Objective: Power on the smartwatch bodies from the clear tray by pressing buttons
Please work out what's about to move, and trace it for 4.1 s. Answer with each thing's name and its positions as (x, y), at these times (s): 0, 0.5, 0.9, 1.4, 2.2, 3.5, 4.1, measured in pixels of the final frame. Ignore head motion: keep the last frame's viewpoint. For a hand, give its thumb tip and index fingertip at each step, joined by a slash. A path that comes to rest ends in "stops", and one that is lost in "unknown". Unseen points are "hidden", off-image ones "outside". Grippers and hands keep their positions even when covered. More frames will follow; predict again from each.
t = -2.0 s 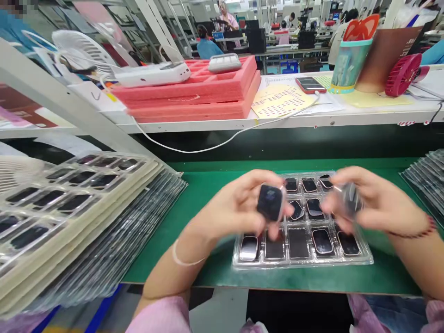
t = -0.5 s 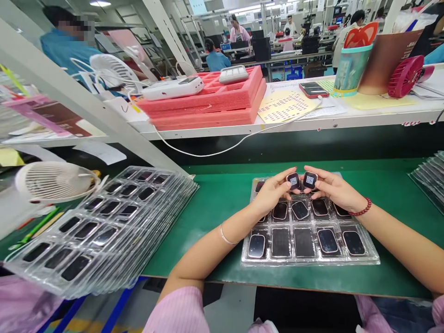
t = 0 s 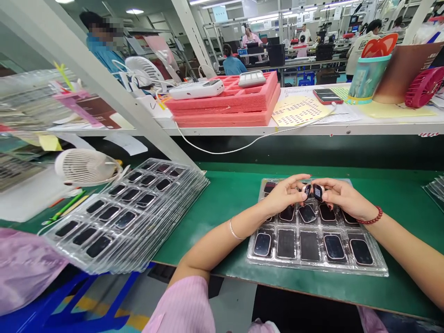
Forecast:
smartwatch body with black screen: (307, 191) (307, 190) (306, 191) (300, 191) (286, 240) stops
smartwatch body with black screen: (318, 191) (317, 193) (316, 193) (320, 191) (310, 245) stops
smartwatch body with black screen: (334, 247) (334, 247) (334, 247) (334, 247) (334, 247) (317, 183) (316, 189)
smartwatch body with black screen: (361, 252) (361, 252) (361, 252) (361, 252) (361, 252) (334, 187) (340, 193)
left hand: (310, 197)/(310, 177) (310, 196)/(311, 180) (310, 196)/(310, 180) (305, 197)/(307, 187) (301, 234)/(302, 228) (318, 184)/(319, 176) (317, 185)/(320, 184)
right hand: (318, 196)/(310, 184) (318, 196)/(309, 185) (318, 197)/(309, 185) (318, 198)/(310, 185) (342, 229)/(346, 236) (337, 191)/(325, 181) (335, 188)/(328, 187)

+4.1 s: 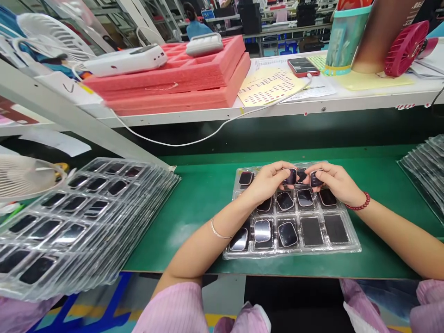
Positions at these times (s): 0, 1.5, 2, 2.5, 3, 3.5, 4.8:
left hand: (292, 172)/(297, 170) (296, 179)/(299, 172) (296, 181)/(297, 172) (295, 181)/(296, 169) (298, 180)/(298, 166) (294, 183)/(298, 167) (294, 179)/(300, 173)
right hand: (311, 174)/(305, 173) (307, 180)/(303, 175) (311, 181)/(302, 171) (311, 185)/(300, 172) (309, 181)/(302, 168) (311, 184)/(303, 171) (309, 179)/(303, 175)

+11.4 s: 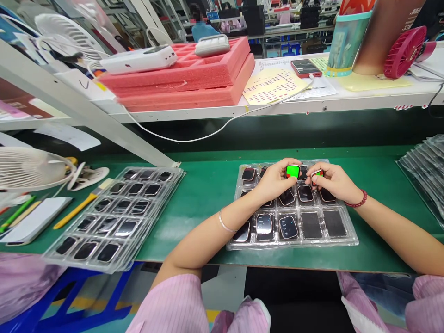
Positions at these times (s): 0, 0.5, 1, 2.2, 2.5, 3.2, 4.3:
smartwatch body with black screen: (293, 171) (294, 169) (293, 169) (291, 169) (291, 169) (294, 162) (293, 168)
left hand: (297, 180)/(301, 166) (296, 180)/(301, 160) (289, 182)/(300, 159) (294, 178)/(299, 162) (295, 179)/(299, 161) (297, 165)/(298, 160) (296, 181)/(299, 162)
right hand: (308, 179)/(308, 177) (308, 182)/(305, 170) (312, 172)/(303, 168) (311, 182)/(302, 168) (311, 180)/(302, 168) (311, 176)/(309, 155) (309, 181)/(305, 166)

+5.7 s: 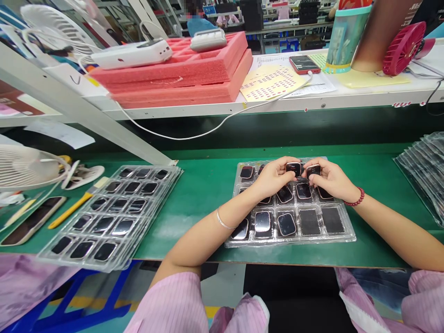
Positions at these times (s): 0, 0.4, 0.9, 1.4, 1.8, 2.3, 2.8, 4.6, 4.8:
smartwatch body with black screen: (293, 169) (293, 169) (292, 169) (292, 169) (291, 166) (283, 296) (295, 169) (270, 183) (284, 164)
smartwatch body with black screen: (314, 171) (313, 172) (313, 173) (314, 173) (313, 172) (310, 171) (333, 277) hidden (302, 166)
right hand: (308, 179)/(305, 170) (309, 180)/(304, 170) (308, 176)/(303, 170) (309, 182)/(304, 171) (309, 181)/(305, 170) (316, 164)/(303, 161) unknown

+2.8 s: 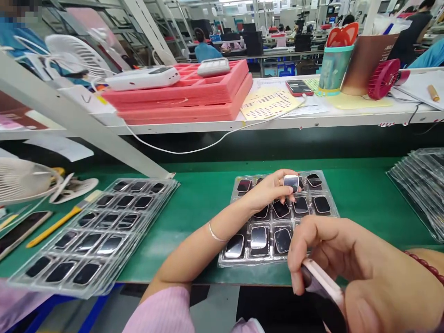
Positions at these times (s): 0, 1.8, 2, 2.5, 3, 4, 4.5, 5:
smartwatch body with black screen: (291, 183) (266, 199) (280, 178) (277, 181) (276, 181) (284, 182) stops
smartwatch body with black screen: (325, 296) hidden (298, 181) (300, 183) (300, 184) (295, 181) stops
left hand: (297, 189)/(297, 175) (253, 212)/(280, 182) (287, 184)/(289, 168) (283, 186)/(285, 178) (280, 188)/(284, 176) (288, 188)/(286, 171) stops

